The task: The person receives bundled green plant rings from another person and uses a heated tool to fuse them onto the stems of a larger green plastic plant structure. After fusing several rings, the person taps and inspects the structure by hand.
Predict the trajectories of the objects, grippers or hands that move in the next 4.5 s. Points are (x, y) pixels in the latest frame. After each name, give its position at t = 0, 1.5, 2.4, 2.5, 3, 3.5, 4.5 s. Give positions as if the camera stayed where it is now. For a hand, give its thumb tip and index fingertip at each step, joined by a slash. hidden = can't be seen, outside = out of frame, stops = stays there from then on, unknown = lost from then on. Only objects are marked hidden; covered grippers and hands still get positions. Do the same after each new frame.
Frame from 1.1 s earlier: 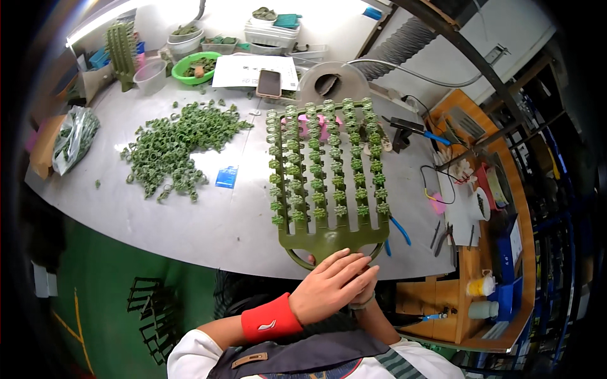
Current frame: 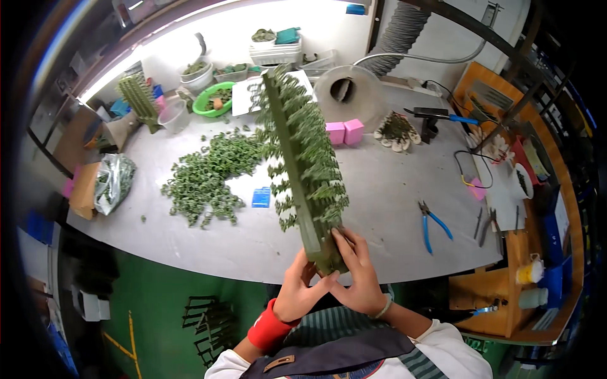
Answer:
green plastic stem rack with plant rings: (305, 171) (290, 205) (298, 208) (298, 207) (300, 209) (303, 210) (307, 211)
left hand: (334, 277)/(326, 240) (290, 286)/(293, 247) (295, 284)/(299, 251) (295, 283)/(298, 251) (296, 284)/(300, 251) (299, 285)/(302, 252) (301, 286)/(305, 252)
right hand: (327, 276)/(337, 231) (334, 245)/(339, 216) (327, 238)/(334, 200) unknown

